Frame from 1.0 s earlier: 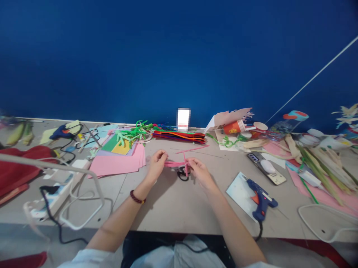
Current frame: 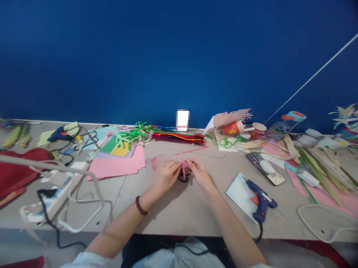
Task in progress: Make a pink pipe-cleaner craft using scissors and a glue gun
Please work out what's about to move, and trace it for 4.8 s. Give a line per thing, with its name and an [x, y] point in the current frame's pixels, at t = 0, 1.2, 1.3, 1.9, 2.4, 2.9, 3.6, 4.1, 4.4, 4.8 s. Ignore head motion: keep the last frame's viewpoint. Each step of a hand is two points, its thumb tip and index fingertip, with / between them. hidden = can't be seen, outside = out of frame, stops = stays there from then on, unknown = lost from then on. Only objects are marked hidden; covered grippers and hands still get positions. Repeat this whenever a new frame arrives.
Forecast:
pink pipe-cleaner figure: [183, 165] [175, 161] [174, 161] [181, 168] [181, 171] stops
left hand: [180, 167]/[183, 166] [177, 160]/[177, 163] [176, 159]/[177, 162] [183, 166]/[181, 171] [184, 171]/[181, 176] stops
right hand: [187, 162]/[186, 162] [194, 160]/[193, 155] [192, 160]/[192, 155] [190, 161]/[188, 156] [188, 170]/[185, 165] [187, 173]/[184, 171] [187, 174]/[184, 167] [188, 170]/[184, 163] [187, 172]/[184, 167] [187, 171]/[184, 169]

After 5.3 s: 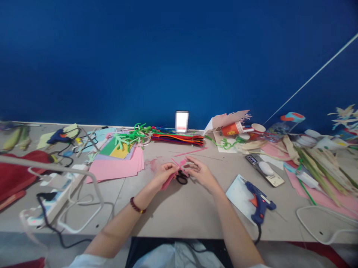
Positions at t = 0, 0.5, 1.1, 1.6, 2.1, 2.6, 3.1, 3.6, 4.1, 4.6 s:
left hand: [181, 167]/[178, 172] [183, 169]/[181, 172] [182, 167]/[180, 168] [182, 169]/[179, 172] [183, 170]/[179, 174] [180, 167]/[180, 167] [180, 166]/[178, 163] [180, 168]/[181, 166] [180, 166]/[180, 165] [179, 165]/[179, 166]
right hand: [186, 171]/[185, 157] [185, 167]/[184, 161] [185, 166]/[183, 162] [185, 170]/[182, 166] [184, 171]/[182, 168] [187, 165]/[185, 159] [185, 167]/[183, 161] [186, 169]/[184, 165] [189, 165]/[188, 156] [187, 164]/[186, 167]

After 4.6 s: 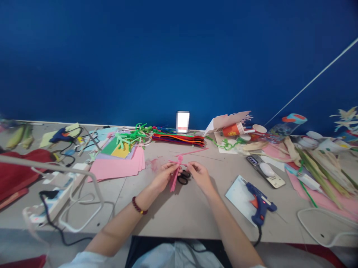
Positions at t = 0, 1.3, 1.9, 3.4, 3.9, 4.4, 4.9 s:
pink pipe-cleaner figure: [178, 167] [182, 168] [183, 168] [184, 168] [185, 167] [180, 165] [174, 161]
right hand: [188, 164]/[186, 167] [184, 168]/[184, 165] [183, 168]/[184, 168] [182, 168]/[183, 169] [183, 167]/[184, 168] [187, 165]/[183, 164] [191, 161]/[187, 158]

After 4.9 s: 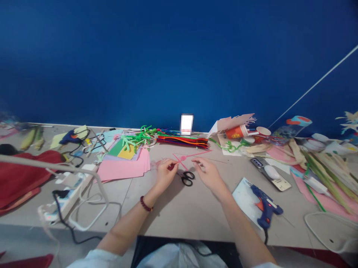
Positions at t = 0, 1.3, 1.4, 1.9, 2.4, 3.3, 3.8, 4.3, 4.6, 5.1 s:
single pink pipe cleaner: [196, 155] [193, 152] [194, 155] [197, 158] [198, 159] [197, 158] [197, 159] [197, 161] [196, 164] [193, 162]
left hand: [178, 164]/[179, 166] [174, 160]/[173, 160] [174, 160]/[173, 160] [174, 160]/[174, 160] [174, 160]/[174, 159] [175, 158]/[176, 159] stops
right hand: [195, 163]/[191, 160] [189, 152]/[186, 154] [184, 155]/[183, 158] [181, 158]/[181, 163] [180, 158]/[177, 159] [181, 157]/[180, 161] [180, 158]/[177, 160] [177, 158]/[175, 161] [176, 158]/[173, 159] [176, 157]/[173, 157]

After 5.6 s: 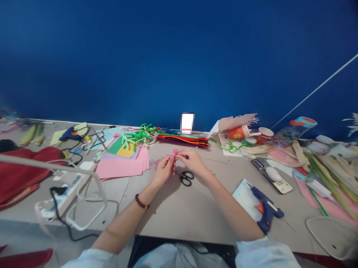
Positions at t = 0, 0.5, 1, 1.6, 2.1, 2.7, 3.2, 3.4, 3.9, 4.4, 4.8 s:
pink pipe-cleaner figure: [174, 158] [173, 159] [172, 160] [173, 160] [174, 160] [174, 160] [174, 161] [173, 161] [184, 164] [176, 161] [170, 156]
left hand: [176, 157]/[177, 161] [174, 157]/[174, 163] [173, 157]/[173, 162] [175, 157]/[176, 160] [175, 157]/[176, 159] [175, 157]/[176, 160] [174, 158]/[175, 162] [174, 158]/[175, 163] [182, 168]/[181, 172] [175, 165]/[177, 167] [170, 158]/[171, 160]
right hand: [177, 156]/[174, 158] [176, 156]/[174, 159] [175, 156]/[174, 157] [177, 156]/[175, 157] [178, 156]/[176, 157] [178, 156]/[176, 157] [177, 157]/[176, 159] [177, 158]/[177, 161] [186, 157]/[185, 159] [179, 160]/[178, 163] [174, 163]/[171, 163]

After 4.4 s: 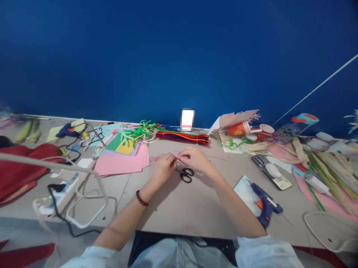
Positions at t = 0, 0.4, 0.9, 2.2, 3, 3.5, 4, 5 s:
pink pipe-cleaner figure: [176, 158] [170, 152] [169, 152] [169, 152] [173, 152] [171, 152] [173, 155] [174, 159]
single pink pipe cleaner: [189, 158] [186, 157] [183, 160] [180, 160] [182, 155] [182, 153] [184, 154] [186, 157]
left hand: [175, 161]/[177, 164] [169, 155]/[171, 157] [168, 151]/[169, 155] [168, 154]/[169, 157] [170, 156]/[172, 160] [169, 155]/[171, 155] [172, 154]/[175, 155] [176, 156]/[175, 156]
right hand: [179, 157]/[178, 160] [174, 160]/[171, 160] [174, 157]/[172, 159] [173, 159]/[170, 161] [180, 149]/[178, 151] [176, 152]/[175, 150] [176, 154]/[176, 151] [181, 153]/[177, 153]

